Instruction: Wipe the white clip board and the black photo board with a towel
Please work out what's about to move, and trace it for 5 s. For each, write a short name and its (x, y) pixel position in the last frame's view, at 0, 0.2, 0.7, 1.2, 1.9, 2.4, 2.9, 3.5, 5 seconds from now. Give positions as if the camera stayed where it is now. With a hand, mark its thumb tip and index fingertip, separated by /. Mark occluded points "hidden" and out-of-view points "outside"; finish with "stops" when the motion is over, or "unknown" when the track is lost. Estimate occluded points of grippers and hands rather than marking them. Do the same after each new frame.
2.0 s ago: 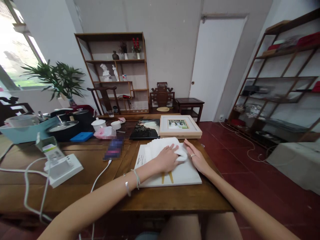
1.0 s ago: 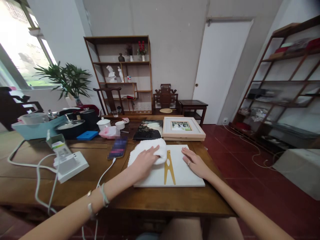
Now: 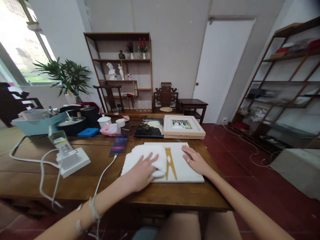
white towel: (145, 163) (147, 148) (143, 176) (146, 147) (145, 159) (142, 174) (146, 150) (150, 169) (163, 178)
left hand: (152, 177)/(158, 174) (160, 158)/(160, 155) (155, 191)/(162, 189) (159, 152)/(158, 153) (151, 170)/(157, 173) (152, 189)/(156, 193) (160, 159)/(160, 156) (166, 181)/(169, 179) (180, 193)/(177, 192)

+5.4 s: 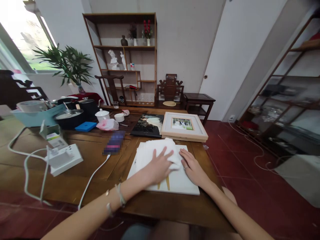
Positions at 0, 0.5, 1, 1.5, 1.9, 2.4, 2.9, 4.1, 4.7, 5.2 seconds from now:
white towel: (158, 155) (159, 193) (160, 153) (169, 203) (152, 161) (150, 166) (141, 153) (142, 149) (139, 172) (143, 156)
left hand: (172, 169)/(175, 166) (180, 218)/(175, 214) (179, 165)/(179, 161) (196, 230)/(191, 221) (160, 173)/(164, 172) (157, 183)/(164, 181) (148, 163)/(154, 162) (154, 160)/(152, 154) (146, 192)/(143, 191) (152, 171)/(152, 169)

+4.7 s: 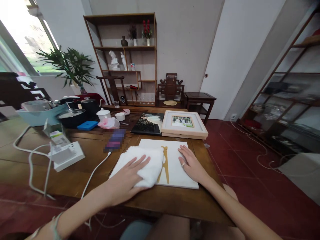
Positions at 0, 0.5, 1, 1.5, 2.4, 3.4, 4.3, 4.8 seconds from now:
white towel: (138, 167) (142, 152) (144, 149) (152, 176) (160, 182) (165, 178) (141, 152) (138, 163)
left hand: (146, 187)/(143, 186) (152, 167)/(151, 166) (156, 160)/(158, 152) (166, 198)/(171, 196) (179, 204)/(175, 197) (166, 195)/(180, 194) (150, 165)/(152, 166) (147, 181)/(143, 181)

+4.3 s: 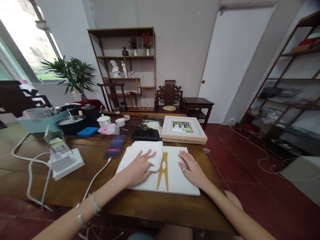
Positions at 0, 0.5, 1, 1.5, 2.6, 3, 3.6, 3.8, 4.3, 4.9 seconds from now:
white towel: (142, 157) (138, 169) (141, 151) (133, 180) (136, 176) (141, 151) (140, 168) (143, 154) (139, 171) (156, 191)
left hand: (151, 171)/(152, 172) (147, 188)/(143, 188) (152, 161)/(152, 161) (139, 203)/(141, 208) (146, 193)/(146, 197) (154, 161)/(152, 159) (155, 178)/(154, 177) (160, 161)/(159, 159) (157, 180)/(156, 180) (172, 219)/(176, 211)

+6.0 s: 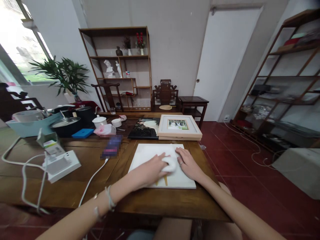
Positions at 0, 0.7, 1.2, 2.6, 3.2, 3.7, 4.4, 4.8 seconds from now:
white towel: (156, 160) (170, 177) (137, 135) (137, 148) (131, 173) (134, 150) (135, 151) (131, 175)
left hand: (170, 173)/(169, 172) (185, 193)/(184, 191) (142, 151)/(152, 154) (151, 157)/(150, 159) (139, 190)/(137, 197) (145, 161)/(141, 163) (151, 160)/(148, 163) (150, 180)/(145, 183)
right hand: (179, 158)/(174, 151) (189, 147)/(184, 142) (182, 150)/(182, 141) (176, 158)/(173, 152) stops

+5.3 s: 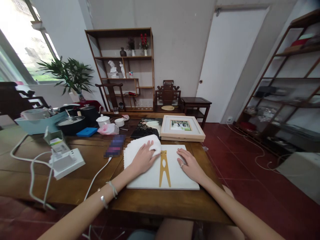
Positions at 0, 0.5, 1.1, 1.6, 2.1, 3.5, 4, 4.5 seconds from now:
white towel: (142, 150) (149, 184) (154, 150) (159, 179) (159, 151) hidden (139, 153) (137, 171)
left hand: (160, 155)/(156, 154) (163, 204)/(160, 204) (171, 157)/(168, 157) (179, 199)/(175, 194) (179, 164)/(176, 162) unknown

